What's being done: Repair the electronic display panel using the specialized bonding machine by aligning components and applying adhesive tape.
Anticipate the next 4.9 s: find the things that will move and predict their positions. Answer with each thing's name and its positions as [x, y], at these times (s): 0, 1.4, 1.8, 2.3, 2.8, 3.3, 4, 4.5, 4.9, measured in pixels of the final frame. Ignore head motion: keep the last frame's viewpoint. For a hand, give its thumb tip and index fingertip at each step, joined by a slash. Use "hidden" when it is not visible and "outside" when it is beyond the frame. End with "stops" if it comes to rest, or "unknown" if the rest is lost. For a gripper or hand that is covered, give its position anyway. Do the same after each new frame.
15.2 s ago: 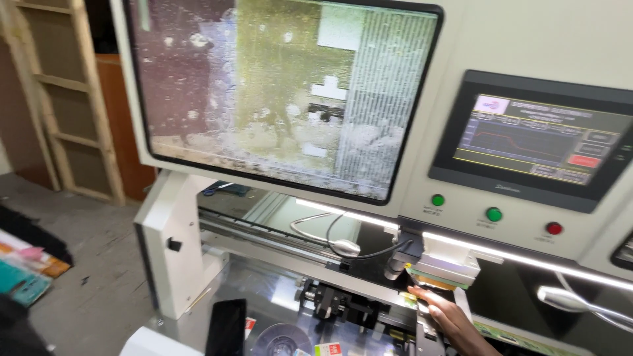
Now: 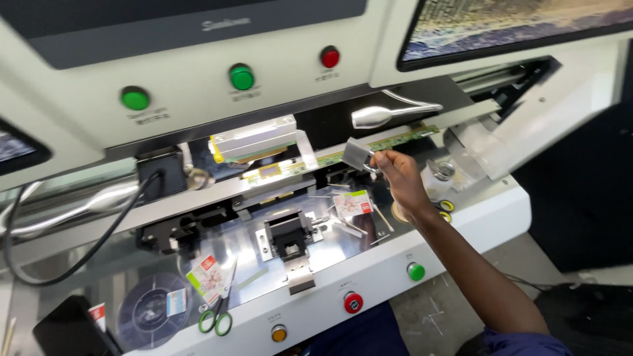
long green circuit board: [341, 156] [341, 156] [346, 151] [349, 150] stops
long silver metal support bar: [247, 185] [247, 185] [257, 179] [265, 179] stops
right hand: [376, 150]/[370, 166] [422, 187]/[420, 183] [327, 165]/[321, 151] [320, 172]/[310, 157] [316, 172]/[309, 155] stops

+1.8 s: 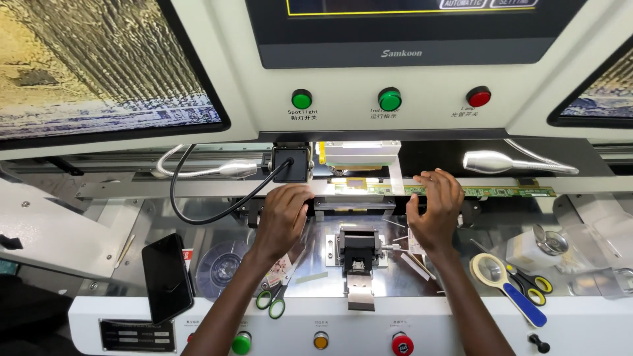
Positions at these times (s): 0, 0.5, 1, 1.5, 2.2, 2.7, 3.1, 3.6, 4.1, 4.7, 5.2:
left hand: [305, 206]/[312, 198] [309, 197]/[301, 193] [271, 160]/[279, 164] [261, 187]/[262, 182] [261, 178]/[266, 183] [261, 179]/[266, 184] [262, 179]/[266, 184] [284, 171]/[255, 164] [269, 173]/[261, 182] [264, 176]/[263, 188] [262, 177]/[267, 180]
right hand: [417, 197]/[415, 181] [406, 201]/[401, 183] [402, 200]/[401, 181] [402, 199]/[400, 180] [399, 200]/[398, 181] [398, 197]/[398, 183] [398, 197]/[399, 183] [425, 195]/[438, 176] [497, 205]/[530, 202] [502, 199]/[512, 199] [502, 188]/[507, 186]

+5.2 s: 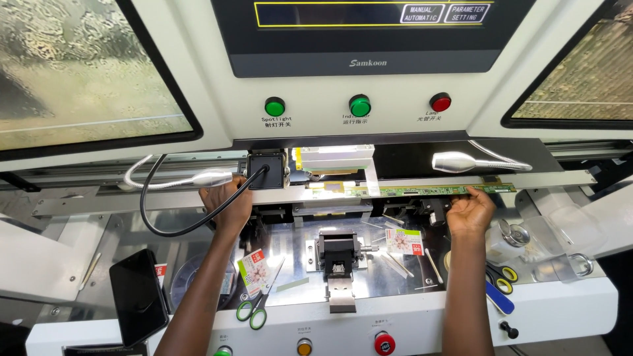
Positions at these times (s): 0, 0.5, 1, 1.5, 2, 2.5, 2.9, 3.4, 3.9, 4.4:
left hand: [241, 185]/[245, 188] [240, 186]/[246, 187] [240, 184]/[246, 188] [242, 182]/[244, 186] [253, 178]/[246, 188] [241, 193]/[246, 182] [248, 190]/[246, 184] [303, 195]/[302, 188] [309, 196]/[308, 189] [309, 196]/[307, 189]

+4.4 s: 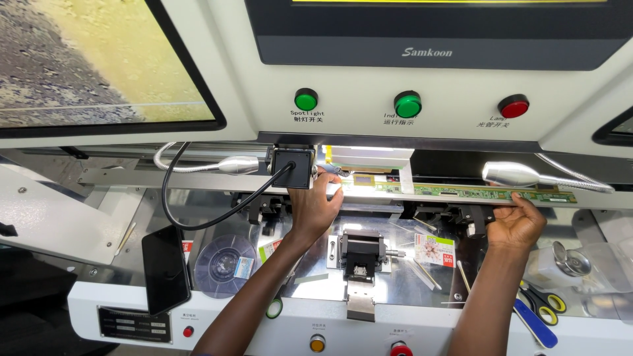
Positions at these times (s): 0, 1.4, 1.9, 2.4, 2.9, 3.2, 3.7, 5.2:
left hand: [338, 189]/[337, 182] [272, 177]/[271, 165] [271, 180]/[273, 166] [289, 168]/[273, 166] [288, 169]/[273, 165] [284, 168]/[269, 166] [288, 165]/[276, 166] [277, 167]/[280, 170]
right hand: [513, 197]/[522, 194] [511, 197]/[523, 190] [512, 196]/[526, 187] [511, 196]/[523, 190] [514, 200]/[522, 202] [516, 209]/[523, 203] [439, 175]/[437, 168] [422, 154]/[420, 162]

